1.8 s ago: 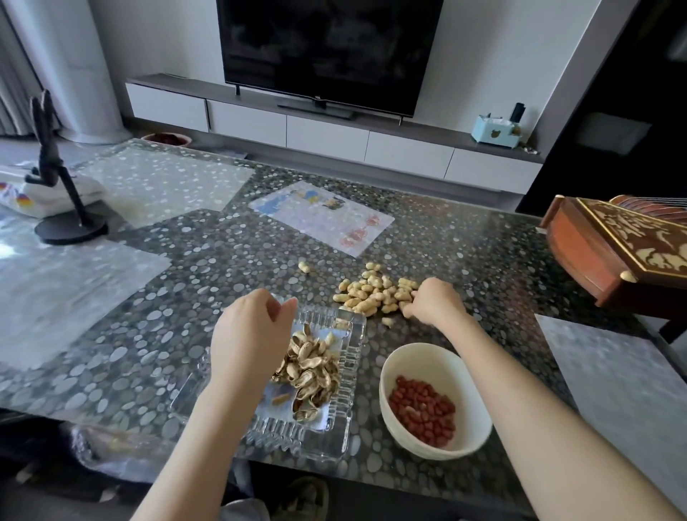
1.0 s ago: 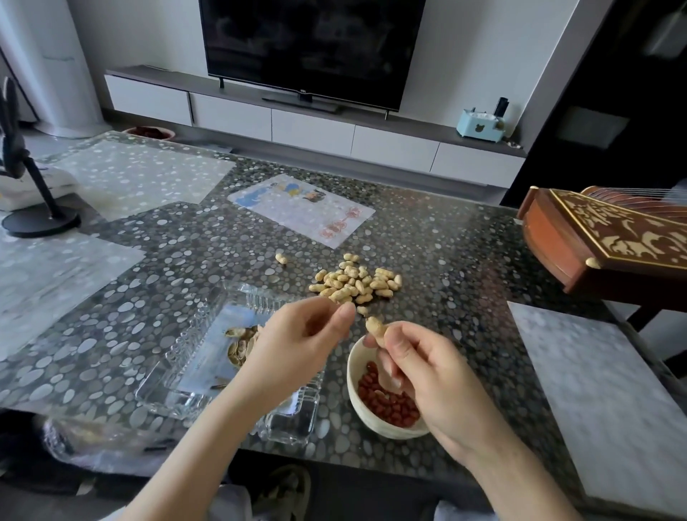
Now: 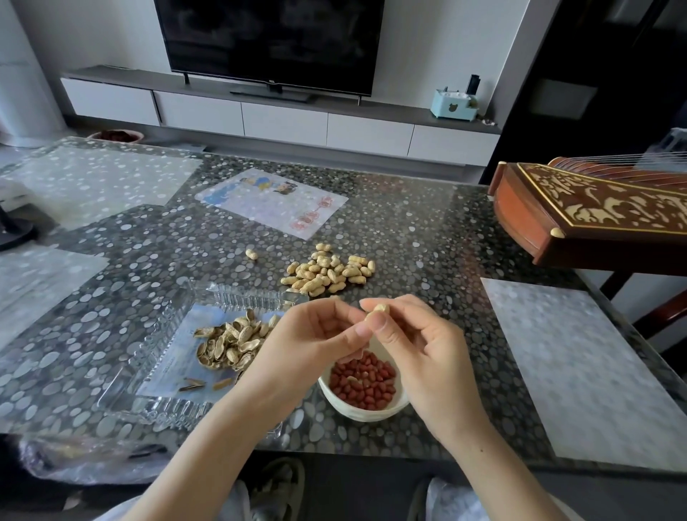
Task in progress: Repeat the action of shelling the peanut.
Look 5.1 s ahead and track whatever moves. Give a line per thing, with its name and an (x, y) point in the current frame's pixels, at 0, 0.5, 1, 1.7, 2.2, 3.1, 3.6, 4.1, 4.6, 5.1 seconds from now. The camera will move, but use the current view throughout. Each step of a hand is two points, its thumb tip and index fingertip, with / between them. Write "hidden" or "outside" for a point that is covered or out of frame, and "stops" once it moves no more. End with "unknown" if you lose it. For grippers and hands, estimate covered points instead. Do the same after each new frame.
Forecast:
peanut in shell: (380, 312) (369, 313) (379, 327) (378, 325) (373, 322) (333, 325) hidden hidden hidden hidden
peanut in shell: hidden hidden hidden hidden hidden hidden hidden (338, 287) (325, 321) (375, 309)
left hand: (377, 330)/(375, 333) (369, 305)/(363, 318) (382, 325)/(380, 320) (380, 310)/(383, 324) (365, 314)/(375, 325) (250, 299)/(241, 323) (223, 298)/(209, 313) (231, 287)/(220, 306) (318, 302)/(323, 325) (360, 300)/(375, 328)
right hand: (372, 310)/(357, 307) (374, 307)/(360, 322) (364, 329)/(347, 326) (379, 314)/(376, 353) (382, 307)/(377, 352) (334, 327)/(334, 330) (345, 283)/(336, 298) (340, 287)/(341, 289) (320, 328)/(320, 320) (365, 303)/(356, 321)

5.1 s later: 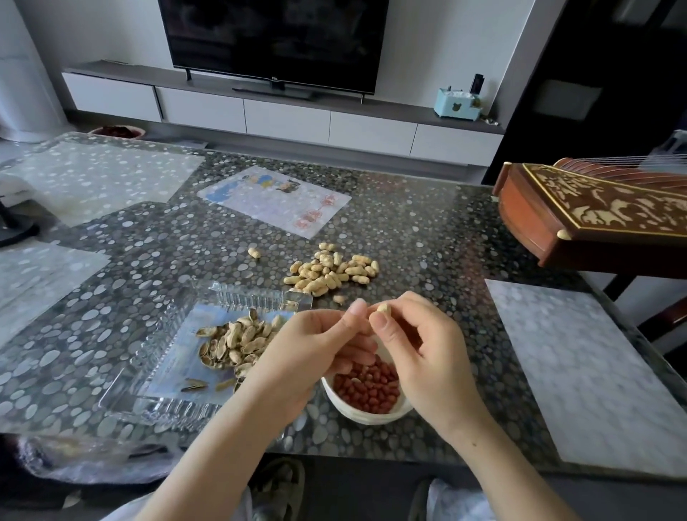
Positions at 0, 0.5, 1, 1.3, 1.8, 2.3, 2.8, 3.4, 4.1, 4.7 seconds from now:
peanut in shell: (382, 312) (381, 322) (375, 324) (376, 323) (375, 323) (375, 314) (382, 319) (376, 317) (368, 315) (390, 315)
left hand: (367, 302)/(381, 330) (385, 323)/(383, 310) (376, 319)/(376, 324) (382, 307)/(381, 324) (374, 307)/(378, 326) (380, 288)/(374, 323) (381, 298)/(390, 336) (371, 306)/(375, 345) (366, 295)/(382, 336) (362, 303)/(367, 336)
right hand: (373, 306)/(363, 324) (365, 322)/(356, 330) (362, 326)/(358, 341) (377, 314)/(367, 347) (381, 310)/(363, 346) (377, 304)/(370, 347) (389, 308)/(385, 357) (381, 317)/(360, 347) (374, 306)/(356, 348) (394, 304)/(388, 346)

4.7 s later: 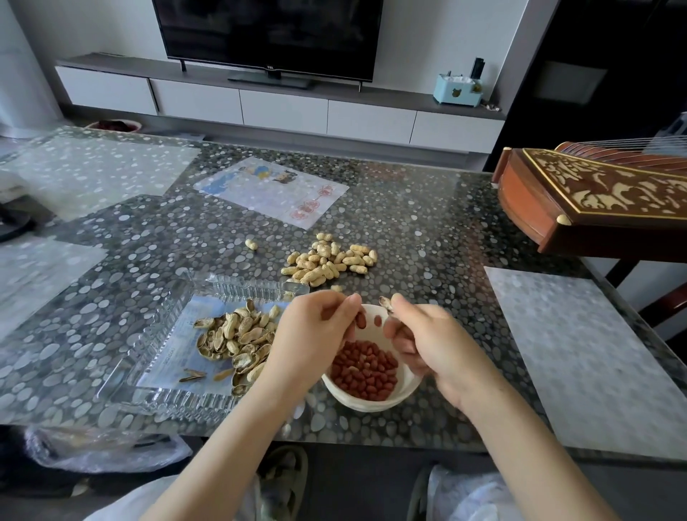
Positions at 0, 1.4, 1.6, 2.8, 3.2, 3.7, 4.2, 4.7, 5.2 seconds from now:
small peanut in shell: (337, 288) (338, 288) (340, 292) (367, 316) (384, 315) (369, 310) (374, 306) (379, 301) (376, 313)
left hand: (357, 291)/(362, 324) (212, 277)/(228, 266) (229, 273)/(242, 268) (365, 301)/(368, 327) (344, 288)/(352, 321) (367, 282)/(366, 333) (386, 298)/(378, 332) (384, 287)/(381, 326) (376, 298)/(377, 329)
right hand: (389, 292)/(383, 334) (336, 281)/(339, 278) (334, 287)/(340, 285) (370, 311)/(351, 334) (384, 304)/(383, 338) (375, 289)/(378, 346) (378, 304)/(354, 329) (378, 291)/(356, 320) (385, 291)/(372, 338)

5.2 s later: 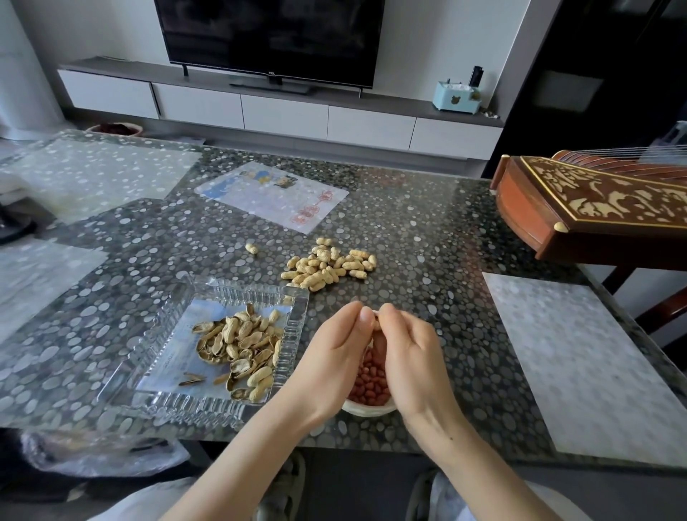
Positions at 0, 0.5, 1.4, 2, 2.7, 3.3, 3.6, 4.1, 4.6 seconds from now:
small peanut in shell: (376, 318) (383, 315) (258, 326) hidden hidden hidden hidden hidden hidden
peanut in shell: hidden hidden hidden (323, 269) (332, 312) (385, 320) (382, 327) (375, 318) (367, 331)
left hand: (375, 303)/(377, 334) (363, 304)/(363, 335) (234, 308)/(234, 308) (229, 275)/(235, 282) (327, 289)/(337, 323) (379, 331)/(387, 344) (378, 316)/(381, 343) (384, 321)/(379, 313) (382, 315)/(369, 336)
right hand: (384, 297)/(371, 343) (386, 297)/(394, 340) (253, 327)/(253, 315) (331, 266)/(319, 261) (336, 324)/(338, 308) (384, 328)/(369, 315) (393, 313)/(374, 327) (361, 325)/(350, 326) (368, 325)/(345, 343)

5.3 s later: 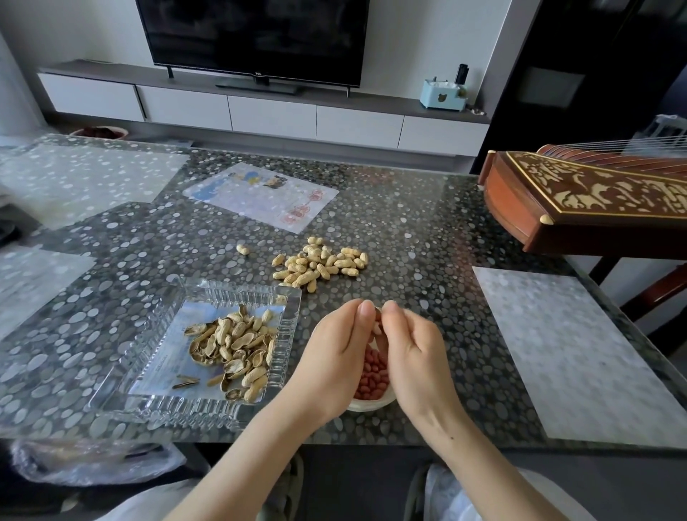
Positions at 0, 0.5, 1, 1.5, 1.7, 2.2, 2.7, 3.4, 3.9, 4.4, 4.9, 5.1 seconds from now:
peanut in shell: (350, 272) (350, 272) (350, 272) (350, 272) (350, 273) (350, 275) (337, 309) (365, 324) (360, 312) (372, 318) (378, 310) (379, 312)
left hand: (372, 297)/(380, 332) (365, 301)/(364, 341) (302, 283)/(286, 316) (214, 290)/(184, 319) (208, 285)/(179, 314) (228, 278)/(206, 309) (326, 282)/(320, 319) (372, 300)/(359, 334) (366, 295)/(373, 323) (369, 295)/(385, 325) (358, 298)/(351, 340) (366, 302)/(348, 344)
right hand: (387, 296)/(377, 352) (390, 305)/(396, 342) (373, 311)/(365, 311) (258, 333)/(244, 304) (340, 271)/(335, 271) (343, 270)/(357, 276) (320, 319)/(335, 307) (360, 310)/(355, 349) (361, 305)/(340, 330) (379, 299)/(349, 321) (385, 293)/(380, 338) (384, 300)/(382, 331)

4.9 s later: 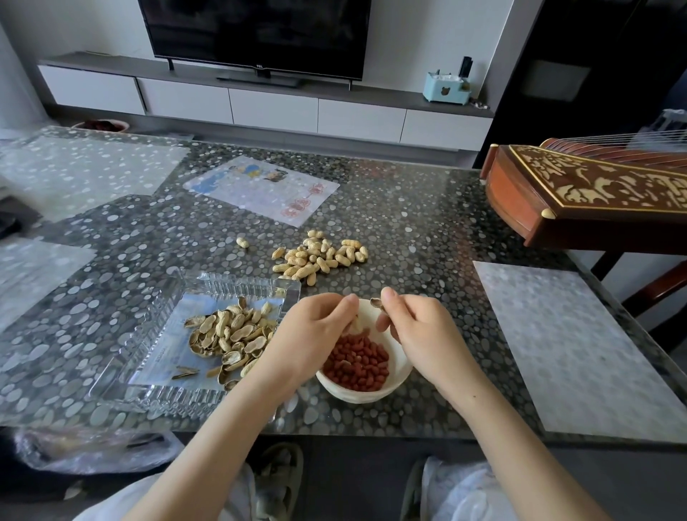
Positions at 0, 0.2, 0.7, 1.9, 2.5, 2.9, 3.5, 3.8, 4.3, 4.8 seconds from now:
peanut in shell: (377, 303) (378, 305) (324, 306) hidden hidden hidden hidden hidden hidden hidden
peanut in shell: hidden hidden hidden (293, 263) (362, 289) (384, 294) (359, 301) (362, 309) (368, 302) (367, 296)
left hand: (356, 291)/(348, 332) (364, 294)/(346, 336) (244, 281)/(244, 312) (264, 249)/(266, 287) (355, 302)/(361, 307) (376, 299)/(370, 314) (360, 272)/(362, 290) (374, 288)/(372, 301) (368, 277)/(370, 315) (357, 275)/(363, 309)
right hand: (383, 285)/(378, 331) (382, 293)/(380, 323) (326, 309)/(321, 307) (294, 273)/(290, 262) (360, 304)/(354, 288) (388, 279)/(368, 296) (355, 306)/(348, 312) (364, 298)/(360, 311) (373, 292)/(357, 328) (376, 284)/(361, 328)

